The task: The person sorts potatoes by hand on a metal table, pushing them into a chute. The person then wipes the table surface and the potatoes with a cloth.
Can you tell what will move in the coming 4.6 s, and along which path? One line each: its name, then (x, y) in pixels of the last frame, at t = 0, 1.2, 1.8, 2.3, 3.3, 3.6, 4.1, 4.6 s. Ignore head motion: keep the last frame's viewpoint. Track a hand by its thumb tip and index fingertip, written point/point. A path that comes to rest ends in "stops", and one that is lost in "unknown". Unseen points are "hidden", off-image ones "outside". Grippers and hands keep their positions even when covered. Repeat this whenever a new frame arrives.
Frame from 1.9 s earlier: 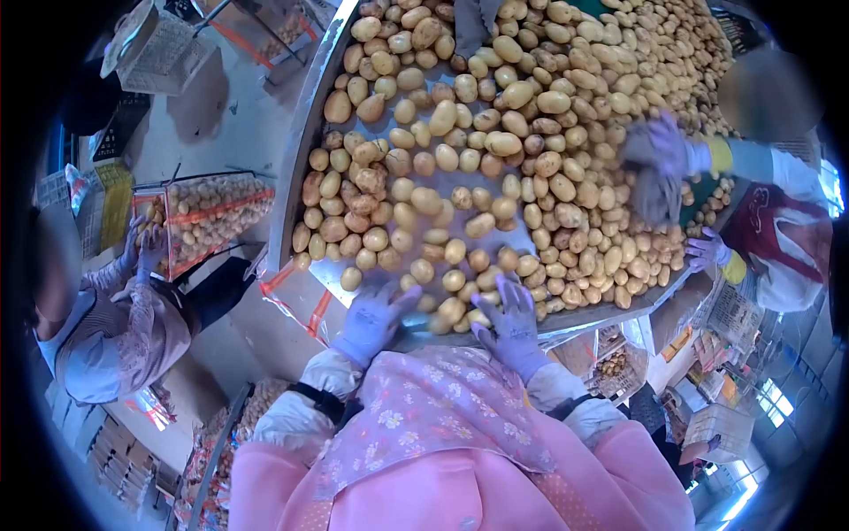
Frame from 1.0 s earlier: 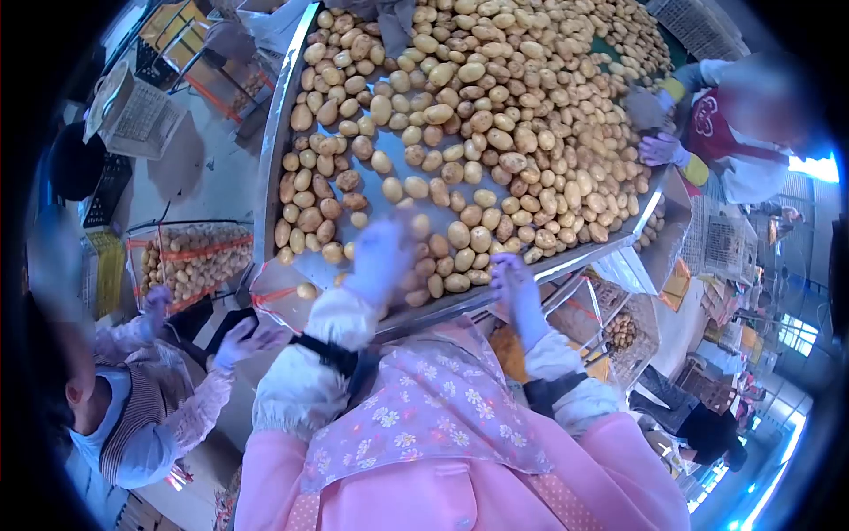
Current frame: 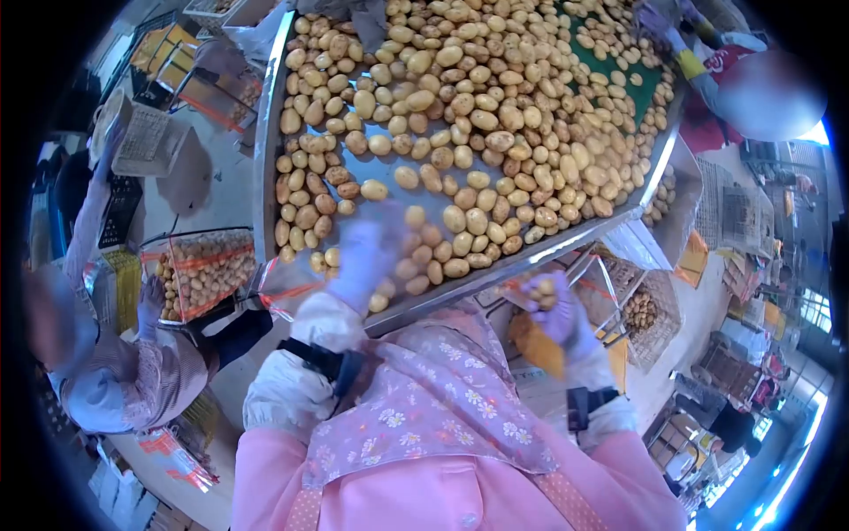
left hand: (401, 231)/(400, 214) (347, 269)/(343, 259) (335, 179)/(338, 161) (333, 171)/(323, 158) (333, 153)/(335, 148) (191, 141)/(189, 135) (394, 286)/(398, 250) (287, 141)/(282, 128)
right hand: (556, 272)/(534, 281) (443, 232)/(447, 196) (408, 250)/(389, 220) (495, 247)/(490, 233) (440, 235)/(422, 214) (401, 98)/(422, 62) (485, 191)/(498, 159) (408, 89)/(420, 58)

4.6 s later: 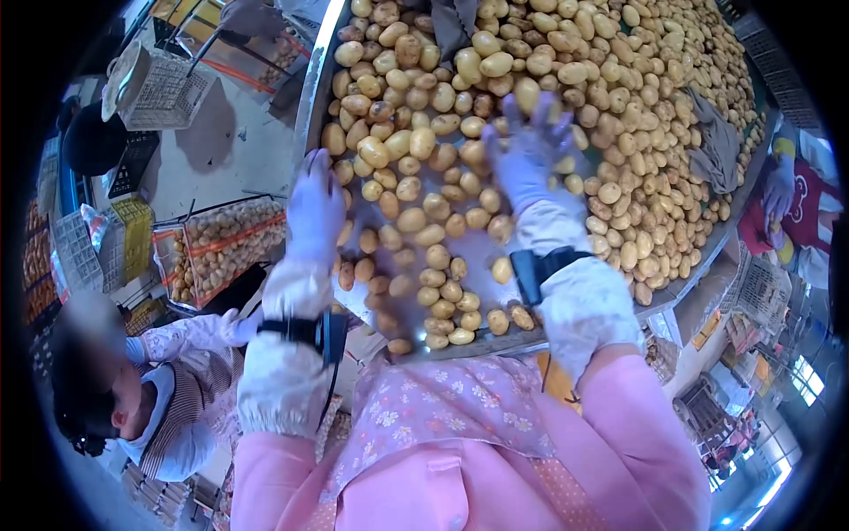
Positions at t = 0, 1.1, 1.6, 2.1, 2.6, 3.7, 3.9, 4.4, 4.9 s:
yellow potato: hidden hidden hidden hidden hidden hidden (378, 311) (407, 325) (488, 344)
left hand: (331, 172)/(326, 152) (427, 216)/(429, 202) (488, 363)/(510, 329) (465, 344)/(483, 327) (376, 148)/(363, 117) (393, 285)/(383, 275) (368, 289)/(382, 297) (353, 308)/(405, 294) (488, 318)/(504, 317)
right hand: (489, 130)/(512, 95) (514, 317)/(508, 302) (535, 316)/(525, 307) (478, 288)/(490, 261) (439, 134)/(456, 90) (449, 296)/(441, 284) (491, 256)/(491, 243) (462, 256)/(456, 243) (557, 365)/(570, 343)

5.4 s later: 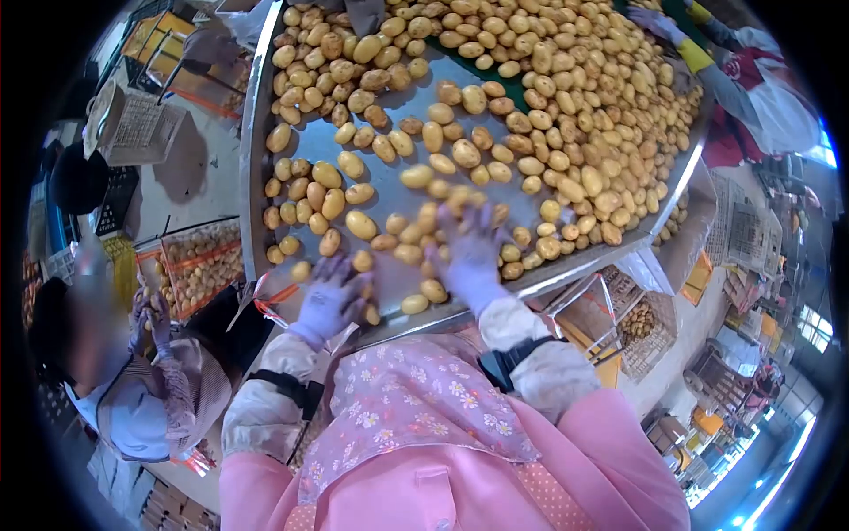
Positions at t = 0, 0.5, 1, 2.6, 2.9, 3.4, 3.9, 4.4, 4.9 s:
brownish potato: hidden hidden hidden (465, 186) (467, 183) (581, 301) hidden hidden hidden
left hand: (361, 303)/(368, 280) (322, 91)/(315, 74) (377, 317)/(386, 286) (410, 273)/(424, 249) (426, 231)/(435, 216) (367, 184)/(360, 156) (346, 281)/(357, 254) (320, 154)/(316, 137) (325, 193)/(326, 177)
right hand: (436, 249)/(443, 210) (382, 119)/(390, 85) (453, 240)/(467, 203) (639, 309)/(655, 301) (461, 210)/(461, 188) (563, 302)/(581, 280) (461, 244)/(450, 211) (383, 146)/(378, 116) (481, 245)/(480, 217)

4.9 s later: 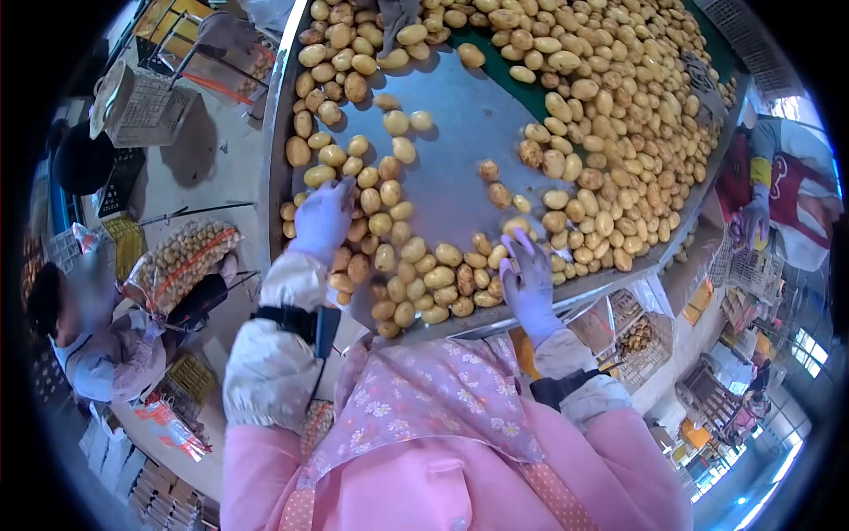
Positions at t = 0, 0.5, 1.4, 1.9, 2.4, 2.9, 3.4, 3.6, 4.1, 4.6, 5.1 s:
small yellow potato: hidden hidden hidden (324, 292) (493, 322) (626, 339) hidden hidden hidden hidden hidden
left hand: (348, 202)/(350, 185) (481, 334)/(492, 299) (341, 303)/(332, 304) (334, 289)/(321, 279) (477, 339)/(491, 300) (420, 337)/(431, 312) (397, 280)/(409, 253) (390, 284)/(395, 257) (411, 318)/(419, 295) (338, 139)/(328, 119) (423, 323)/(440, 297)
right hand: (502, 267)/(504, 241) (522, 304)/(521, 292) (471, 193)/(473, 182) (439, 257)/(425, 241) (499, 310)/(459, 300) (615, 338)/(632, 332) (469, 247)/(464, 225) (607, 302)/(618, 290) (429, 298)/(422, 262) (370, 126)/(366, 89) (485, 231)/(498, 199)

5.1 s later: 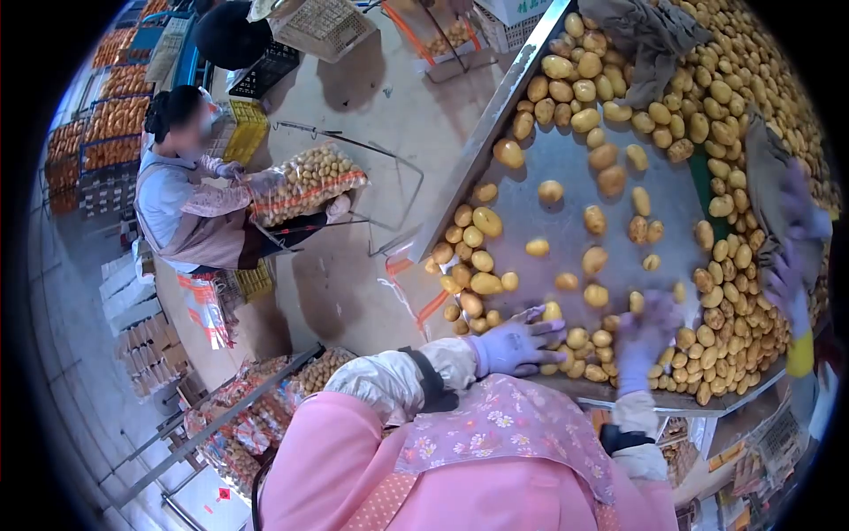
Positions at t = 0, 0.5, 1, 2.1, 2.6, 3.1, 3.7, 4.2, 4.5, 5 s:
handful of small potatoes: hidden hidden hidden hidden hidden hidden hidden (637, 362) (620, 402) (636, 450)
left hand: (536, 371)/(564, 357) (547, 167)/(544, 131) (533, 335)/(551, 301) (578, 348)/(588, 337) (523, 331)/(540, 315) (534, 320)/(543, 301) (596, 318)/(614, 305) (615, 275)/(624, 261) (630, 357)/(641, 344) (598, 432)/(626, 418)
right hand: (625, 317)/(650, 296) (661, 188)/(683, 176) (663, 348)/(693, 335) (625, 407)/(636, 391) (639, 439)/(653, 433) (606, 319)/(609, 303) (668, 297)/(675, 286) (638, 364)/(643, 349) (638, 403)/(632, 383) (649, 480)/(658, 475)

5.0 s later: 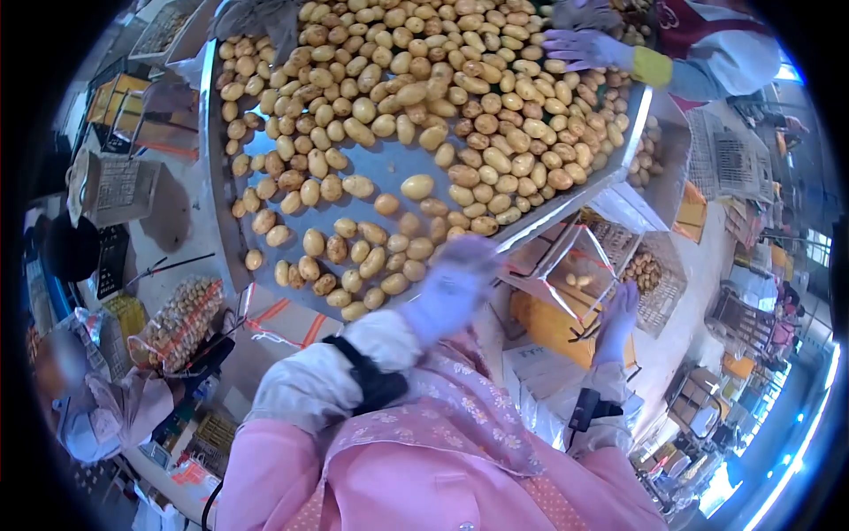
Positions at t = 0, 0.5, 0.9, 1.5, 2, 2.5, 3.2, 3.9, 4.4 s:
left hand: (487, 292)/(499, 255) (329, 316)/(328, 288) (283, 145)/(269, 119) (366, 226)/(351, 189) (356, 260)/(356, 236) (302, 289)/(309, 265) (306, 250)/(310, 218) (350, 269)/(348, 242) (266, 157)/(254, 136)
right hand: (620, 290)/(627, 280) (400, 246)/(379, 218) (350, 161)/(340, 129) (427, 233)/(418, 214) (577, 228)/(591, 209) (422, 187)/(407, 162) (451, 215)/(436, 185) (409, 195)/(412, 159) (335, 123)/(338, 82)

